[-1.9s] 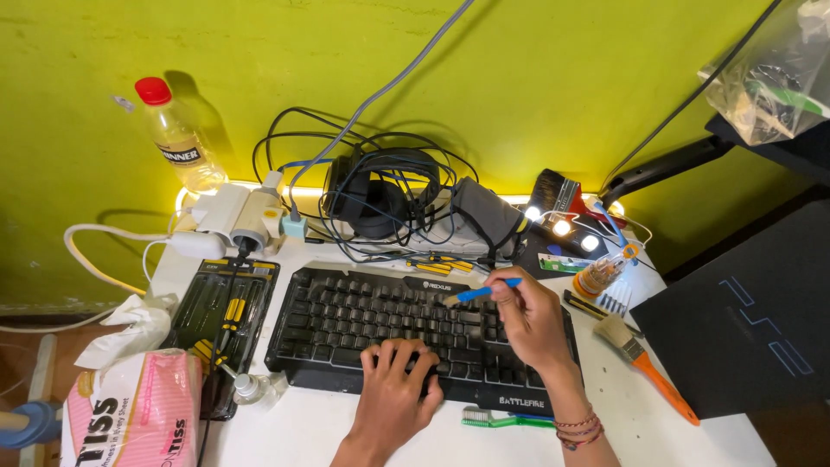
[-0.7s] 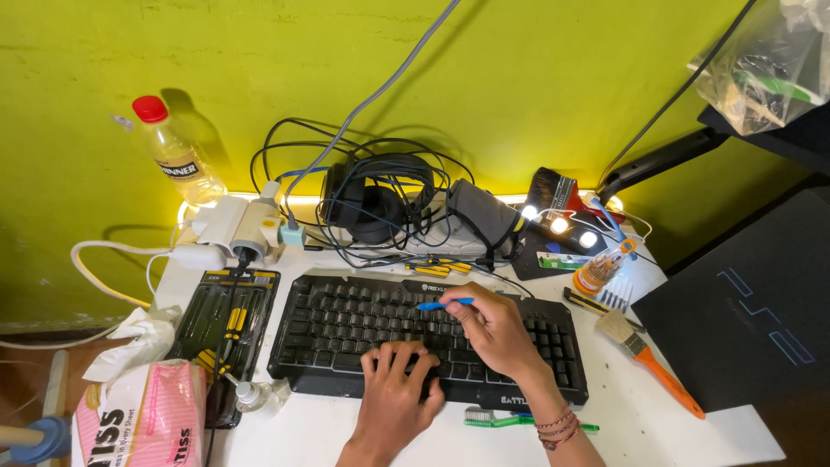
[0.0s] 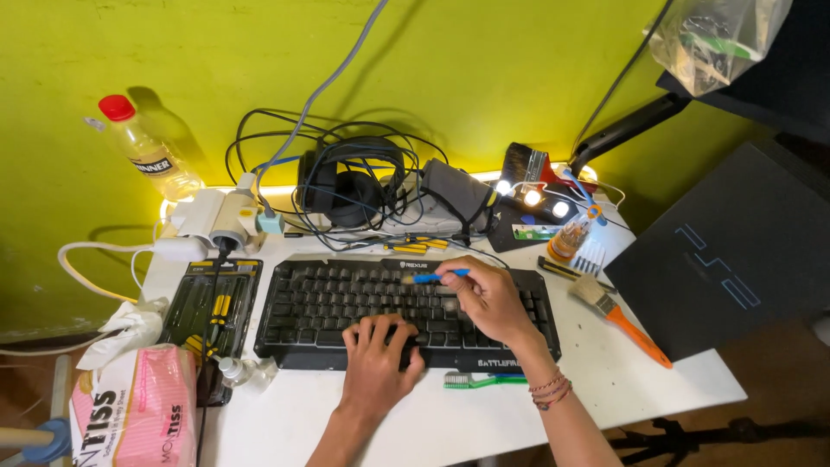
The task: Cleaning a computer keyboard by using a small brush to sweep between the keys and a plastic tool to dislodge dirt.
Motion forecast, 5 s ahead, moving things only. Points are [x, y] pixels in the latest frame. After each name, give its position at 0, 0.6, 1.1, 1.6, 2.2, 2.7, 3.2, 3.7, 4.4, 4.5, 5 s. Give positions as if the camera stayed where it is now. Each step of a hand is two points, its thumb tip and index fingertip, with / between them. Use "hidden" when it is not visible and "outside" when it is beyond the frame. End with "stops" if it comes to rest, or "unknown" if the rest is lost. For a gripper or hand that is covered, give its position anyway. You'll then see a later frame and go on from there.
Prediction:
small blue-handled brush: [434, 276] [480, 318] [524, 365] [522, 373] [526, 388] [518, 377] [531, 381] [606, 363] [639, 334] [642, 334] [617, 322]
green toothbrush: [503, 380] [514, 382] [520, 380] [514, 383] [509, 392] [514, 388] [520, 388] [600, 373] [622, 342] [627, 342] [654, 360]
left hand: [415, 349]/[411, 333] [488, 387]/[488, 376] [505, 387]/[498, 379] [505, 393]/[492, 382] [498, 400]/[488, 385] [509, 391]/[496, 385] [500, 385]/[500, 390] [568, 363]/[578, 368] [606, 322]/[615, 329] [607, 318]/[617, 324] [532, 302]/[534, 299]
right hand: [447, 277]/[436, 275] [499, 326]/[502, 331] [541, 379]/[544, 372] [543, 396]/[526, 375] [523, 403]/[523, 376] [529, 395]/[527, 377] [542, 395]/[542, 381] [613, 381]/[613, 368] [641, 347]/[647, 345] [643, 347]/[649, 344] [624, 335]/[627, 331]

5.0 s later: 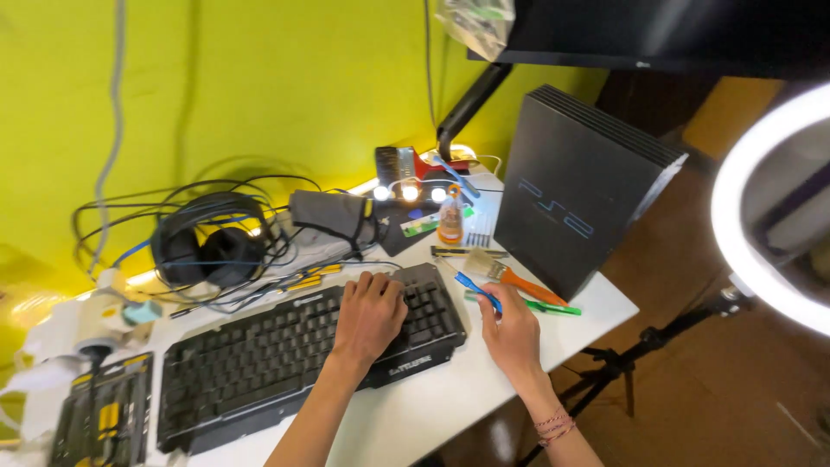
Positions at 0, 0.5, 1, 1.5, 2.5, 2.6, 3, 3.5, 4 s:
black computer keyboard: [318, 353] [318, 353] [286, 361] [313, 352] [337, 352] [337, 351] [339, 355] [337, 356] [330, 364]
small blue-handled brush: [471, 285] [439, 279] [430, 280] [493, 277] [497, 277] [493, 278] [498, 279] [490, 276] [495, 270]
left hand: [396, 296]/[396, 293] [235, 352]/[183, 349] [187, 344]/[141, 360] [188, 333]/[155, 344] [195, 311]/[173, 312] [196, 309]/[173, 309] [203, 321]/[181, 321] [289, 371]/[270, 357] [308, 396]/[330, 386]
right hand: [479, 295]/[482, 291] [434, 296]/[450, 310] [412, 305]/[434, 315] [458, 294]/[476, 311] [469, 297]/[501, 320] [465, 296]/[496, 321] [463, 296]/[495, 319] [460, 293]/[491, 314] [461, 288]/[490, 311]

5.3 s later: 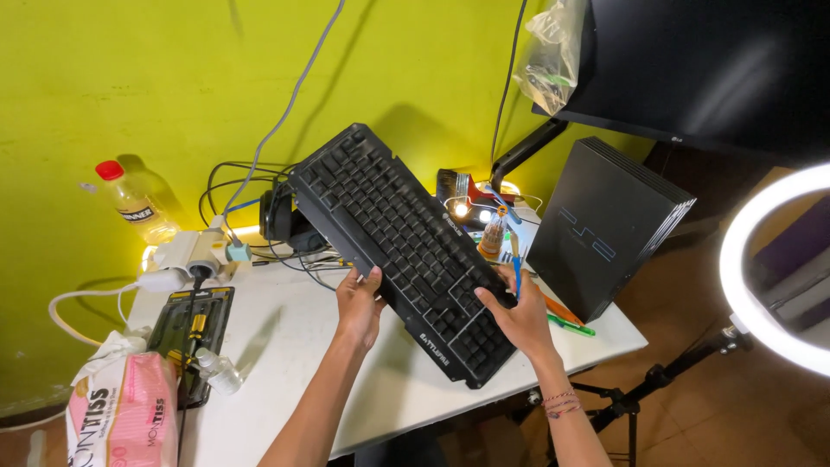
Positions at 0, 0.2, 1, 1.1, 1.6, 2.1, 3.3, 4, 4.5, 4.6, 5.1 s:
black computer keyboard: [405, 253] [419, 249] [417, 241] [416, 250] [398, 240] [408, 237] [424, 249] [428, 247] [435, 240] [437, 236] [426, 244]
small blue-handled brush: [516, 266] [511, 275] [496, 268] [495, 257] [470, 271] [506, 260] [501, 233] [507, 260] [509, 277] [508, 274] [482, 275]
left hand: [378, 269]/[378, 256] [376, 249]/[380, 241] [376, 240]/[391, 266] [372, 247]/[381, 274] [356, 246]/[358, 278] [362, 236]/[358, 271] [380, 236]/[390, 261] [286, 286]/[297, 287] [290, 319]/[340, 301] [299, 310]/[343, 294] [282, 303]/[324, 295]
right hand: [475, 290]/[512, 295] [471, 293]/[507, 302] [477, 274]/[477, 272] [498, 268]/[486, 273] [474, 284]/[473, 271] [492, 275]/[488, 290] [465, 239]/[470, 260] [472, 262]/[469, 276] [474, 268]/[482, 267] [473, 267]/[468, 272] [452, 280]/[457, 295]

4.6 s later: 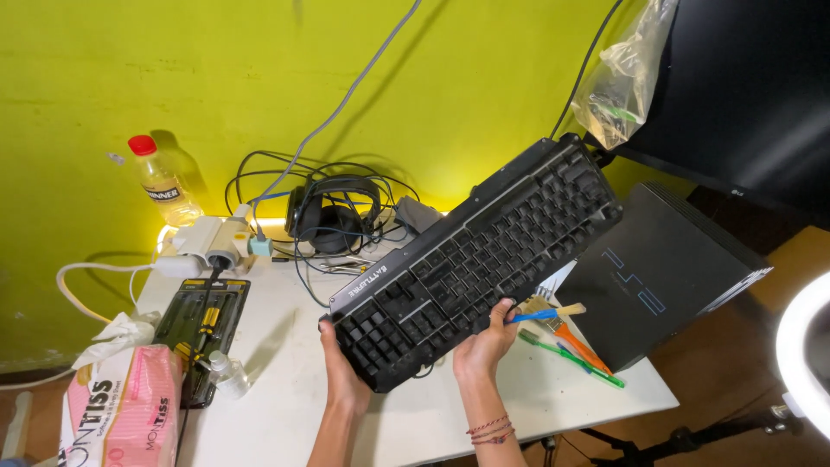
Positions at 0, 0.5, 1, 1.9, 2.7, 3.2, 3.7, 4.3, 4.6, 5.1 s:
black computer keyboard: [475, 263] [461, 269] [458, 281] [447, 270] [447, 273] stops
small blue-handled brush: [545, 314] [516, 310] [541, 333] [451, 336] [457, 332] [454, 325] [422, 307] [427, 293] [431, 295] [432, 311]
left hand: [321, 324]/[366, 310] [302, 312]/[345, 309] [307, 315]/[344, 315] [296, 320]/[335, 315] [295, 323]/[334, 317] [295, 323]/[332, 318] [296, 322]/[332, 318] [303, 310]/[340, 320] stops
right hand: [508, 302]/[500, 305] [483, 311]/[485, 327] [552, 338]/[537, 366] [461, 356]/[456, 340] [465, 356]/[457, 339] [461, 350]/[454, 332] [430, 333]/[425, 315] [433, 306]/[428, 300] [437, 306]/[429, 300] [442, 315]/[432, 313]

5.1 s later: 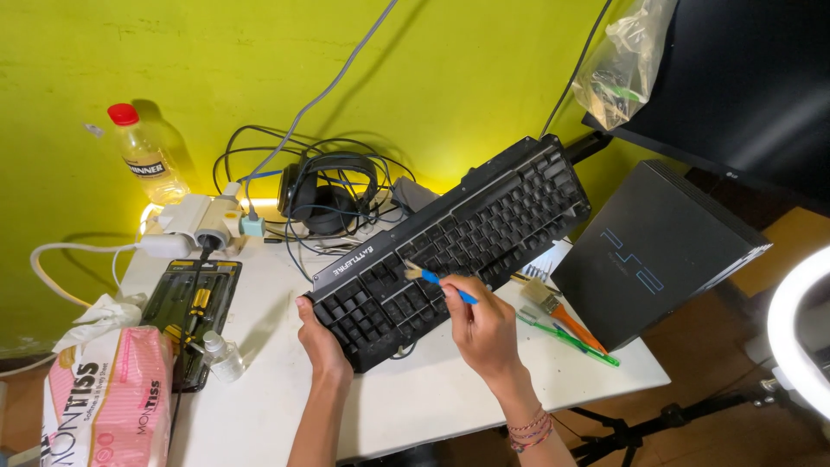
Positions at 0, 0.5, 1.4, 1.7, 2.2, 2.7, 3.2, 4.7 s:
small blue-handled brush: [440, 283] [438, 272] [464, 270] [433, 274] [443, 275] [450, 283] [456, 309] [473, 337]
right hand: [450, 287]/[440, 285] [446, 278]/[434, 273] [473, 280]/[459, 274] [439, 289]/[429, 282] [451, 281]/[440, 279] [458, 276]/[447, 282] [457, 306]/[455, 313] [475, 332]/[474, 344]

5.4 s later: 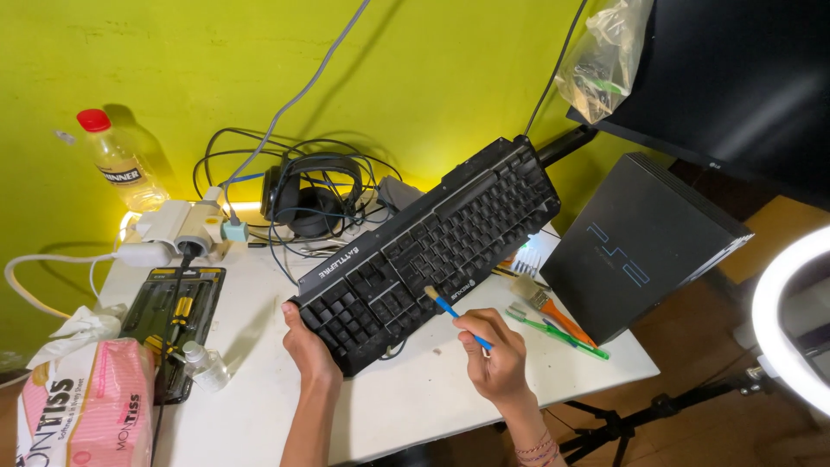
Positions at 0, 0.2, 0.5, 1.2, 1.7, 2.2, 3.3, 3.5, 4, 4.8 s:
small blue-handled brush: [458, 318] [464, 333] [464, 320] [455, 317] [471, 325] [470, 321] [461, 323] [468, 316] [454, 305] [434, 279]
right hand: [466, 333]/[456, 322] [463, 328]/[462, 338] [476, 332]/[465, 326] [464, 327]/[455, 322] [483, 325]/[475, 326] [479, 329]/[467, 322] [464, 338]/[459, 326] [479, 332]/[469, 322] [457, 321]/[448, 310] [434, 290]/[427, 287]

